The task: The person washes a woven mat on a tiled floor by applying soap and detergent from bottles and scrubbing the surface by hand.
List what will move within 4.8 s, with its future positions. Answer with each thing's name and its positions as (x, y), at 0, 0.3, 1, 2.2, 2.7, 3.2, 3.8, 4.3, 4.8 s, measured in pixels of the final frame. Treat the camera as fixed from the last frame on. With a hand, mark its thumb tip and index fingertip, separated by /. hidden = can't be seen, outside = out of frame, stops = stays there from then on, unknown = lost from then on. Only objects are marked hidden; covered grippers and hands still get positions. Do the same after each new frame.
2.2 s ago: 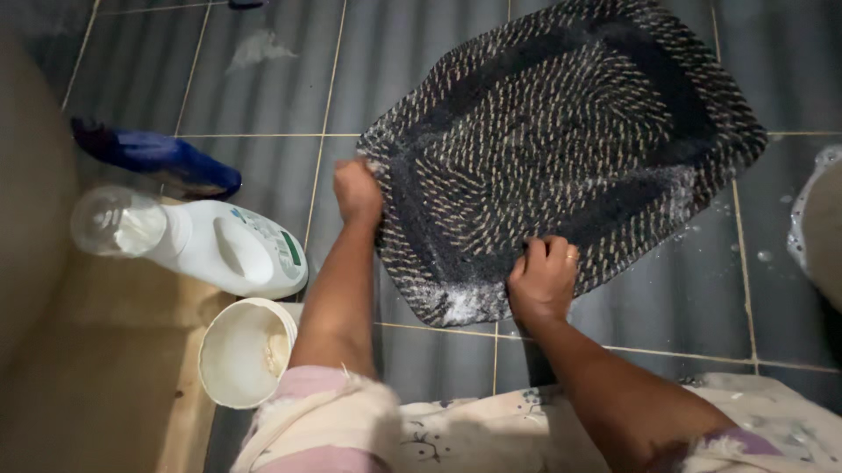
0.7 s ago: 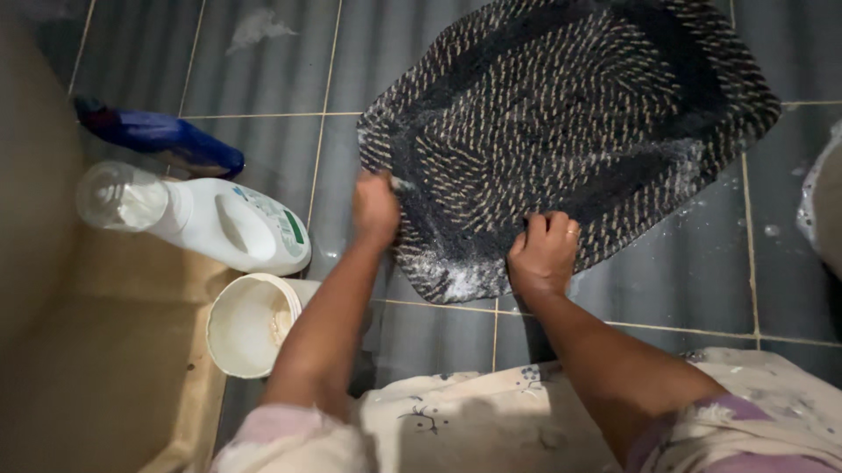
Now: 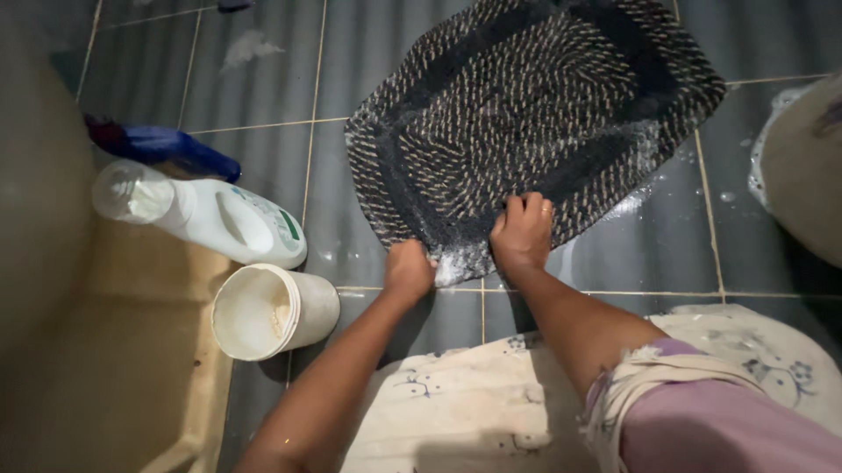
small green soap piece: (433, 261) (437, 255) (451, 254) hidden (581, 194) hidden hidden hidden hidden
left hand: (434, 262)/(425, 263) (436, 257)/(429, 255) (453, 260)/(442, 239) (435, 255)/(435, 229) (429, 261)/(429, 234) (530, 222)/(438, 192) (535, 236)/(447, 185) (495, 272)/(426, 202) (499, 273)/(447, 210)
right hand: (504, 213)/(508, 202) (509, 210)/(508, 202) (460, 271)/(460, 257) (497, 256)/(498, 252) (595, 204)/(595, 201) (597, 187)/(600, 187) (587, 180)/(582, 178) (559, 224)/(560, 218) (555, 233)/(562, 224)

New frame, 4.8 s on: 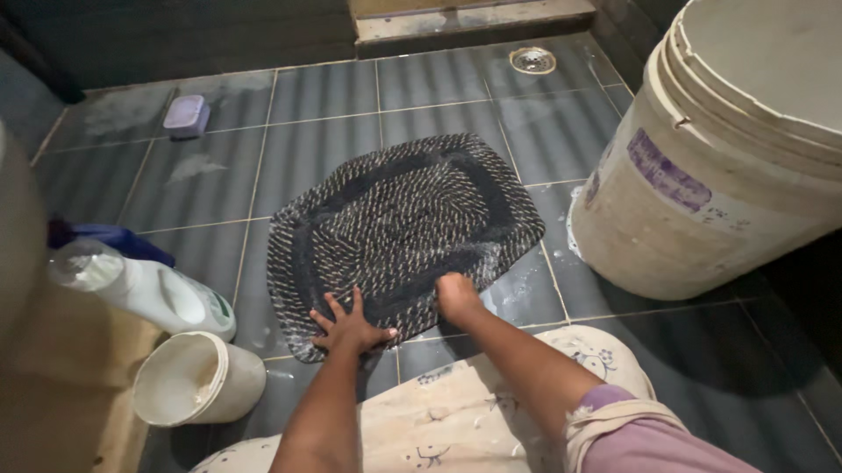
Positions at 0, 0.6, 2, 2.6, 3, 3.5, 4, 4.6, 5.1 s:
dark woven mat: (401, 236) (400, 242) (403, 213) (407, 180) (412, 221) (423, 242) stops
small white plastic tub: (199, 380) (199, 380) (199, 380) (199, 380) (199, 380) (199, 380) (199, 380) (199, 380) (173, 430)
small green soap piece: hidden hidden (506, 177) outside (489, 93) (444, 168) hidden hidden hidden
left hand: (397, 335)/(354, 288) (352, 361)/(356, 320) (289, 270)/(293, 257) (194, 120)/(200, 98) (268, 174)/(258, 169) (313, 219)/(313, 217) (379, 291)/(352, 268) (377, 357)/(355, 331) (243, 424)/(199, 400)
right hand: (438, 301)/(442, 295) (502, 268)/(519, 260) (508, 176)/(521, 175) outside (500, 88)/(508, 85) (446, 169)/(448, 164) (449, 248)/(451, 251) (454, 291)/(455, 294) (356, 325)/(355, 308)

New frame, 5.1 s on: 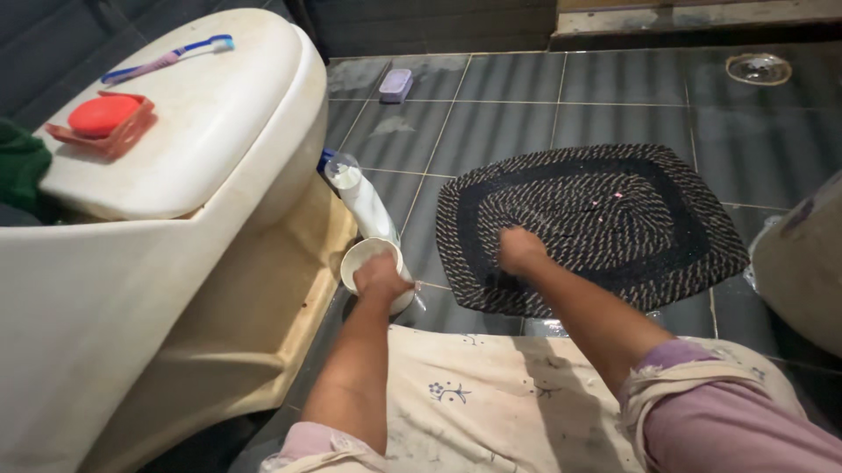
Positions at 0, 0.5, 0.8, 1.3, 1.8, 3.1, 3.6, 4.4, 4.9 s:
small white plastic tub: (375, 273) (454, 261) (633, 111) outside outside outside (592, 186) (504, 206) (514, 191)
left hand: (413, 288)/(389, 264) (456, 255)/(459, 240) (617, 105)/(634, 101) outside outside outside (647, 135)/(625, 130) (551, 178)/(535, 169) (504, 165)/(497, 162)
right hand: (505, 252)/(505, 241) (503, 252)/(497, 202) (655, 134)/(672, 107) outside outside outside (645, 151)/(637, 140) (534, 166)/(532, 170) (514, 169)/(515, 156)

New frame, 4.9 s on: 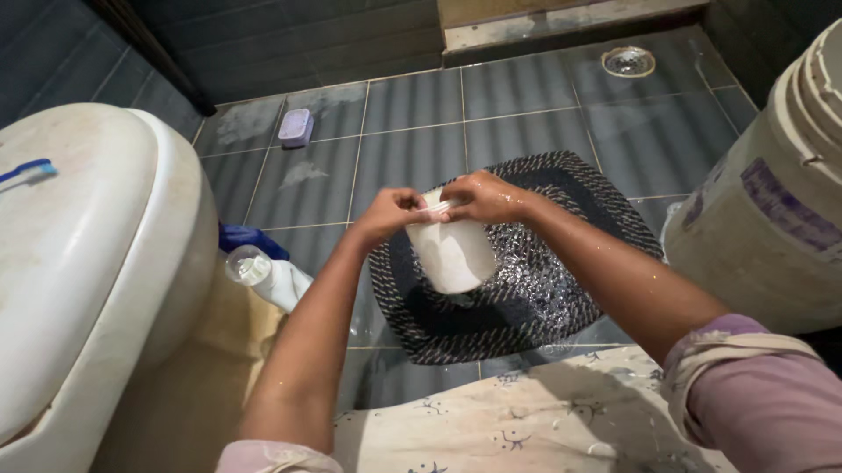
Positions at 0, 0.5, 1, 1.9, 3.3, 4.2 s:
small white plastic tub: (450, 246) (466, 241) (527, 205) (531, 266) (318, 370) outside
white detergent bottle: (284, 285) (284, 285) (284, 285) (284, 285) (288, 309) (617, 113)
clear bottle cap: (247, 264) (247, 264) (247, 264) (247, 264) (260, 271) (618, 21)
left hand: (432, 217)/(425, 212) (462, 207)/(468, 215) (434, 216)/(432, 217) (410, 263)/(413, 250) (286, 279)/(241, 268) (652, 55)/(602, 3)
right hand: (444, 221)/(442, 204) (438, 182)/(439, 195) (529, 202)/(537, 202) (527, 249)/(533, 241) (380, 365)/(369, 358) outside

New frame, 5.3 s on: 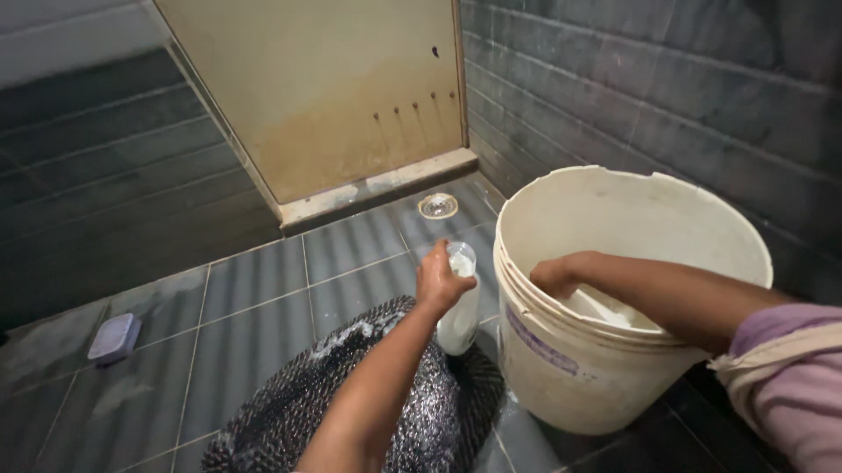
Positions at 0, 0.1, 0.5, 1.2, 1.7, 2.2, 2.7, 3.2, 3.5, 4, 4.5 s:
small white plastic tub: (603, 309) (605, 311) (597, 305) (497, 230) outside outside outside stops
white detergent bottle: (458, 315) (459, 308) (455, 300) (330, 378) outside outside outside (338, 471) outside outside outside
clear bottle cap: (459, 258) (459, 253) (454, 248) (302, 313) outside outside (177, 449) (317, 420) hidden hidden hidden
left hand: (473, 281)/(448, 243) (475, 274)/(448, 236) (469, 269)/(443, 232) (331, 331)/(290, 298) outside outside (219, 456)/(162, 423) (337, 435)/(312, 394) (332, 435)/(335, 401) (321, 405)/(311, 399) (306, 399)/(295, 405)
right hand: (546, 299)/(534, 299) (543, 305)/(532, 304) (543, 302)/(534, 302) (495, 186)/(465, 174) (236, 450)/(232, 444) outside (288, 471)/(290, 416) outside/(339, 397) (312, 463)/(327, 412) (298, 467)/(317, 407) (295, 444)/(316, 421)

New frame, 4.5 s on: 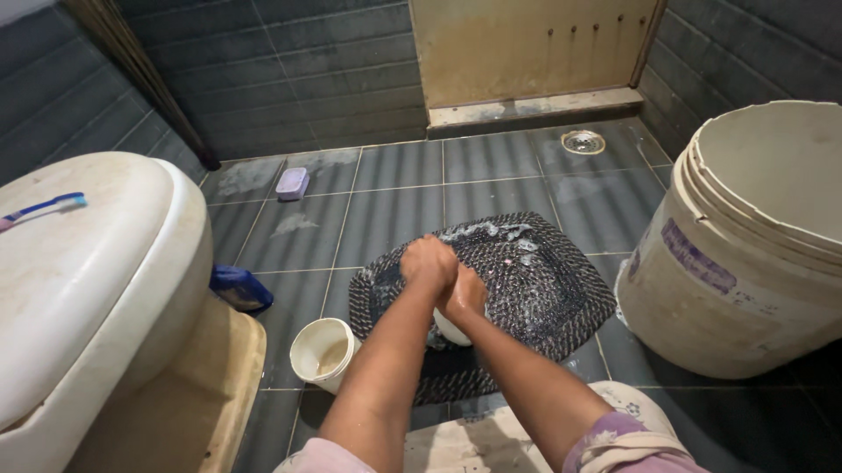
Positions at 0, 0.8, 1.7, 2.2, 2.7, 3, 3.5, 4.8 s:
white detergent bottle: (453, 326) (455, 322) (451, 314) (457, 304) (516, 282) (542, 283) (496, 293) (514, 255)
clear bottle cap: hidden (445, 270) (428, 263) (397, 285) (356, 288) (334, 301) (381, 307) (409, 298)
left hand: (445, 246)/(431, 252) (450, 279)/(455, 258) (428, 240)/(407, 264) (397, 276)/(401, 274) (374, 296)/(345, 278) (356, 316)/(325, 296) (401, 324)/(381, 293) (428, 316)/(411, 289)
right hand: (428, 277)/(443, 269) (426, 299)/(447, 264) (431, 317)/(446, 270) (444, 304)/(473, 258) (526, 267)/(531, 233) (547, 271)/(573, 252) (482, 290)/(479, 235) (479, 292)/(429, 265)

